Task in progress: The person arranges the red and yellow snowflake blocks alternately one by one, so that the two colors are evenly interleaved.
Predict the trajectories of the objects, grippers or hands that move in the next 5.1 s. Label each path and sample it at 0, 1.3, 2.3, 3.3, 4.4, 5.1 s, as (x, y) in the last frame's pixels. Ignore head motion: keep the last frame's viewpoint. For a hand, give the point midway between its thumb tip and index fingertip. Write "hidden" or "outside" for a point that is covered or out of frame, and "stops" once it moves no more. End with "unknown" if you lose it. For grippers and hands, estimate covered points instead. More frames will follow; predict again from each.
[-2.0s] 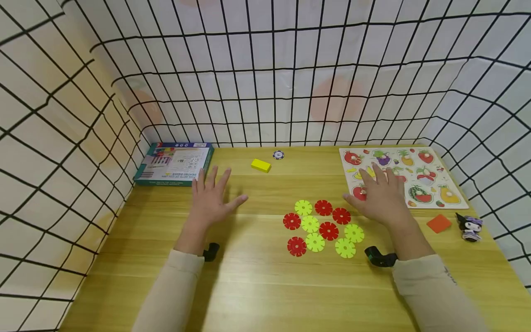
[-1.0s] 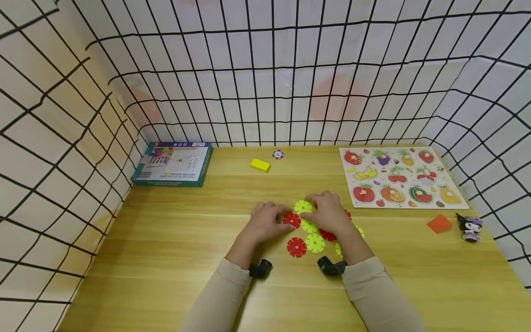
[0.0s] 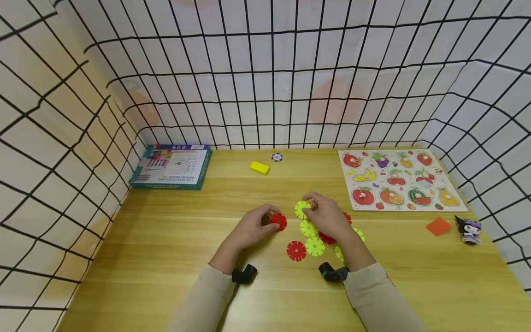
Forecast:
red snowflake block: (278, 222) (214, 228) (219, 224) stops
yellow snowflake block: (303, 209) (231, 225) stops
red snowflake block: (296, 250) (296, 250) (296, 250) (296, 250) (278, 240) (251, 226)
left hand: (282, 218) (217, 224) (237, 222) (241, 226) stops
right hand: (305, 205) (238, 223) (256, 221) (298, 250) (282, 236) (256, 221)

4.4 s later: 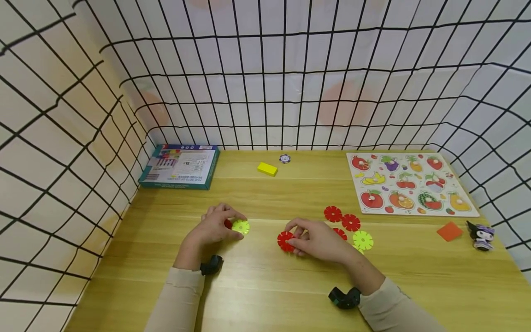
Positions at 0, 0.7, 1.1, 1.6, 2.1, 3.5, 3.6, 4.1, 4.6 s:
red snowflake block: (286, 242) (259, 227) stops
yellow snowflake block: (317, 229) (317, 229) (317, 229) (317, 229) (317, 229) (316, 229) (314, 228) (283, 229) (278, 229)
left hand: (249, 227) (249, 227) (249, 227) (249, 226) (256, 225) (266, 227) stops
right hand: (290, 237) (263, 222) (265, 224) (265, 222) (300, 207) (320, 227) (318, 225) (287, 225) (284, 226)

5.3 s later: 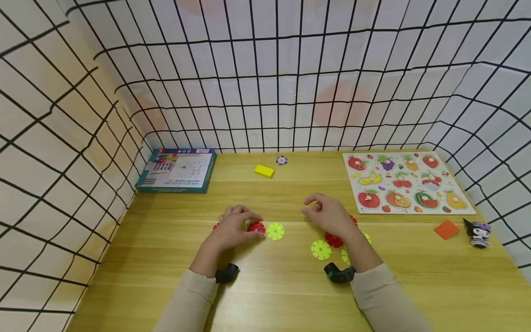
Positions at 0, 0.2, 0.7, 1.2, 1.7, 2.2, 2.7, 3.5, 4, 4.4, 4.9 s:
red snowflake block: (330, 213) (330, 213) (328, 214) (327, 214) (312, 217) (296, 229) (292, 231) stops
yellow snowflake block: (320, 249) (320, 249) (320, 249) (320, 249) (320, 249) (320, 249) (320, 249) (319, 248) (322, 250) (321, 252) (323, 225)
left hand: (267, 227) (277, 228) (284, 231) (284, 231) (282, 232) (282, 232) (283, 232) (299, 231) stops
right hand: (307, 208) (321, 207) (329, 212) (330, 210) (315, 211) (298, 224) (297, 225) (318, 247) (323, 251) (322, 250) (327, 221)

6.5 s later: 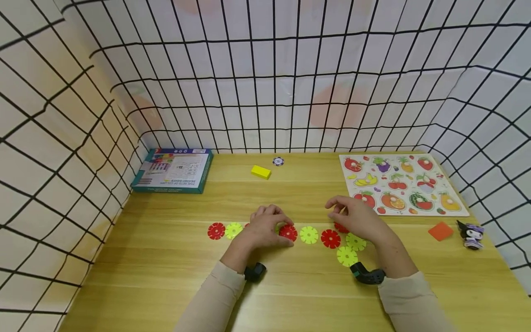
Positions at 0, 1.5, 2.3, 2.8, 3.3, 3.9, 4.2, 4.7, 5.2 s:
red snowflake block: (341, 226) (341, 226) (344, 224) (343, 216) stops
left hand: (298, 234) (321, 234) (335, 235) stops
right hand: (329, 212) (334, 230) (351, 226) (347, 220) (360, 240) (358, 237) (354, 235) (348, 218) (344, 215)

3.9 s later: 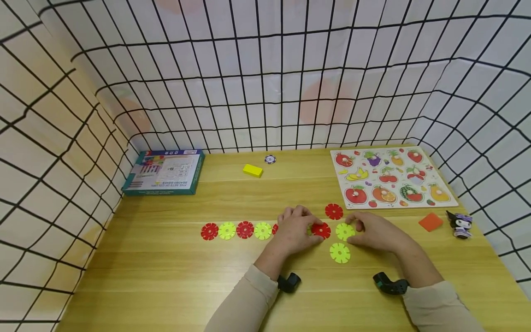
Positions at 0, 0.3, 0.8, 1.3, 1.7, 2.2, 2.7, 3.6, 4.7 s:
red snowflake block: (334, 211) (334, 211) (334, 211) (333, 210) (333, 210) (358, 224) (364, 228) stops
left hand: (326, 230) (326, 230) (327, 231) (326, 231) (326, 230) (326, 231) (326, 231) (346, 230) (346, 230)
right hand: (349, 232) (346, 230) (340, 213) (335, 211) (337, 207) (360, 218) (367, 223) (365, 224) (344, 256)

